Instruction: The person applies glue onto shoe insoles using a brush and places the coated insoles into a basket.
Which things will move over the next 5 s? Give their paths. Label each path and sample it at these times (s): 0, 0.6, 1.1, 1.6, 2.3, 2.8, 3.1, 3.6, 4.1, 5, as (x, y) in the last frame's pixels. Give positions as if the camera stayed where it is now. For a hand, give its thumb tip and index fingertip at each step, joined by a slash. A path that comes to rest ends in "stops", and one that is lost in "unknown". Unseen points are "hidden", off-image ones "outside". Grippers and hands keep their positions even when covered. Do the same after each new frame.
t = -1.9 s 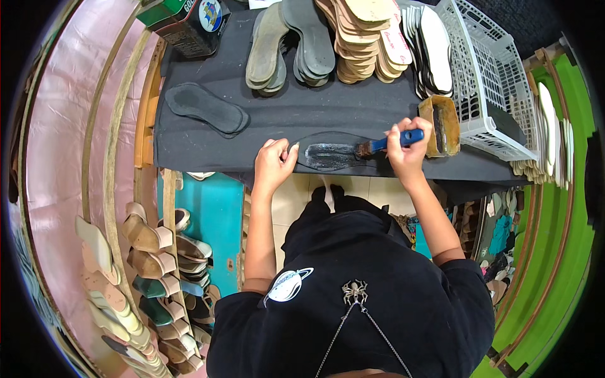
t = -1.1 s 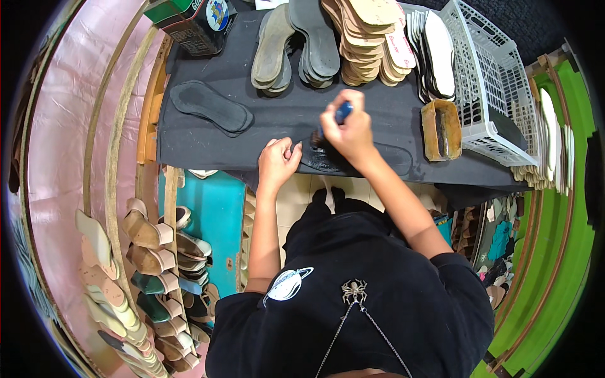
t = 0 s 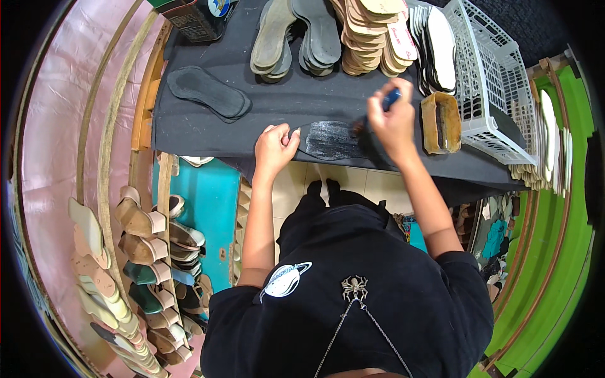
blue-handled glue brush: (377, 110) (396, 117) (399, 144) (393, 151) (408, 163) (408, 148) (393, 140) (405, 141) (415, 145) (413, 165)
left hand: (298, 133)/(282, 144) (297, 132)/(282, 144) (296, 133)/(281, 144) (296, 133)/(285, 142) (296, 128)/(286, 136) (296, 128)/(288, 134) (297, 128)/(288, 137) (296, 126)/(291, 127) stops
right hand: (374, 94)/(389, 85) (389, 105)/(401, 95) (403, 127)/(417, 120) (398, 138)/(415, 135) (414, 151)/(431, 150) (419, 134)/(434, 132) (396, 124)/(413, 120) (413, 124)/(429, 124) (422, 130)/(436, 129) (420, 154)/(435, 155)

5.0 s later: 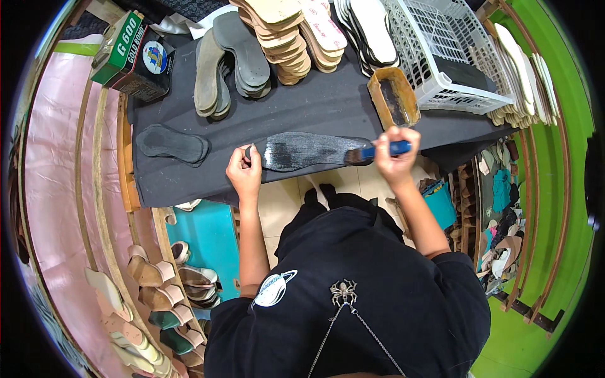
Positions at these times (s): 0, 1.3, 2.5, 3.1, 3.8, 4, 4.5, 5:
blue-handled glue brush: (374, 152) (382, 145) (388, 135) (378, 131) (369, 119) (353, 117) (376, 116) (381, 122)
right hand: (379, 138)/(393, 135) (384, 125)/(396, 123) (392, 114)/(401, 108) (384, 110)/(391, 106) (372, 96)/(381, 88) (354, 94)/(361, 84) (378, 96)/(387, 89) (389, 100)/(400, 96)

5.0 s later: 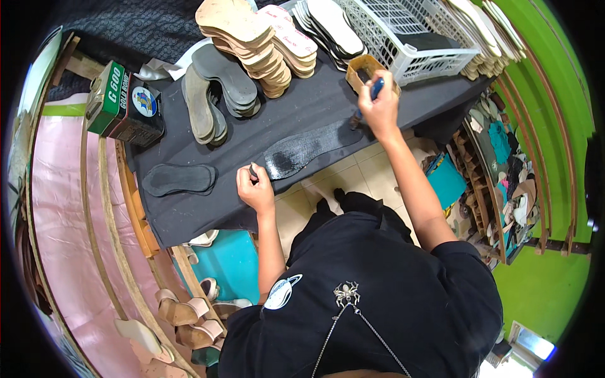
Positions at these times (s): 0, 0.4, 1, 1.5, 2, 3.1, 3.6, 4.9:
blue-handled glue brush: (365, 105) (374, 111) (374, 118) (377, 123) (410, 93) (395, 94) stops
black shoe insole: (307, 147) (308, 147) (306, 149) (306, 147) (303, 123) (399, 28) (440, 22) (419, 43)
left hand: (255, 168)/(255, 177) (254, 167)/(255, 178) (255, 167)/(255, 176) (254, 167)/(254, 177) (249, 115)/(250, 122) outside outside (398, 3)/(397, 10)
right hand: (366, 86)/(374, 78) (381, 88)/(389, 82) (382, 99)/(392, 95) (387, 102)/(396, 100) (436, 103)/(439, 102) (472, 38)/(467, 39) (478, 4)/(476, 7) (464, 36)/(462, 38)

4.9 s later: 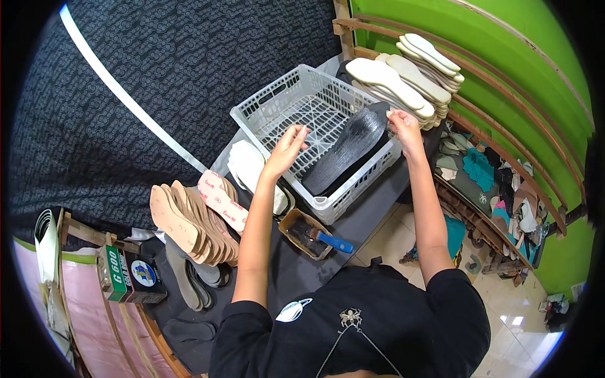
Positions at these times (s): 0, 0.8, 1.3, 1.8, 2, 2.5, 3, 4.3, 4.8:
black shoe insole: (348, 149) (340, 169) stops
black shoe insole: (189, 331) (189, 331) (189, 331) (189, 331) (186, 335) (187, 332) (233, 337) (286, 288) (286, 287)
left hand: (303, 131)/(309, 132) (302, 166)/(295, 157) (231, 295)/(222, 289) (215, 351)/(207, 344) (211, 350)/(207, 341) (209, 356)/(210, 343) (208, 351)/(212, 340) (244, 309)/(254, 312) (244, 307)/(252, 314)
right hand: (388, 114)/(387, 118) (360, 143)/(359, 137) (243, 290)/(244, 286) (224, 333)/(219, 327) (219, 334)/(205, 322) (215, 328)/(201, 317) (280, 318)/(256, 311) (334, 235)/(335, 225) (342, 228)/(341, 220)

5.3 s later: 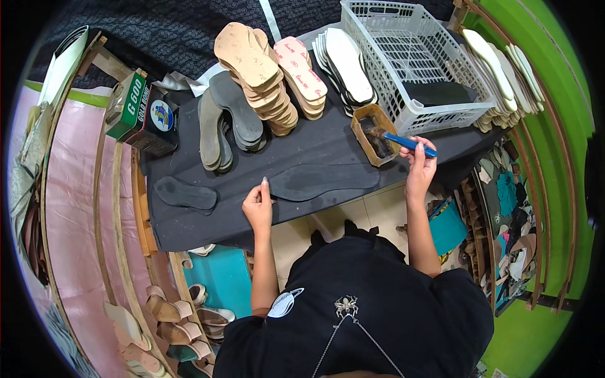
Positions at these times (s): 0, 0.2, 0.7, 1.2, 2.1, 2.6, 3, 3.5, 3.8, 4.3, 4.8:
blue-handled glue brush: (401, 141) (403, 141) (319, 180) (299, 190) (294, 184) (294, 182) (328, 174) (339, 175) (298, 181) (306, 178) (334, 172)
left hand: (264, 181)/(270, 189) (267, 180)/(269, 183) (274, 183)/(266, 190) stops
right hand: (421, 146)/(418, 139) (428, 147)/(427, 140) (336, 176)/(338, 166) (302, 193)/(306, 176) (289, 188)/(292, 172) (288, 183)/(292, 168) (321, 170)/(330, 153) (333, 169)/(342, 153) (298, 181)/(302, 165) (305, 178)/(311, 161) (327, 164)/(333, 152)

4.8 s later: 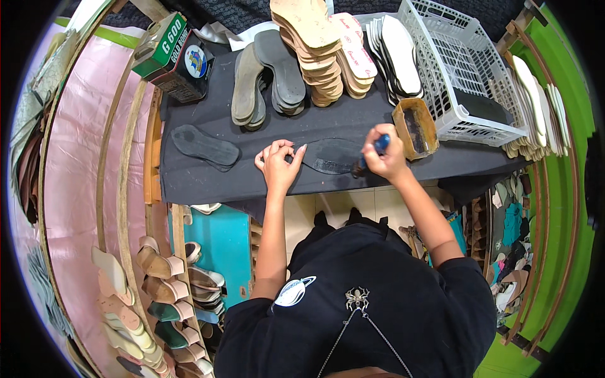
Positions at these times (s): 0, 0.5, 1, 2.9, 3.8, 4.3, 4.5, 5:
blue-handled glue brush: (371, 154) (361, 150) (354, 147) (378, 136) (344, 125) (350, 123) (360, 129) (350, 133)
right hand: (364, 145)/(373, 134) (351, 142)/(360, 127) (352, 138)/(364, 126) (370, 125)/(379, 118) (342, 115)/(353, 108) (348, 111)/(361, 104) (357, 117)/(371, 110) (349, 125)/(364, 116)

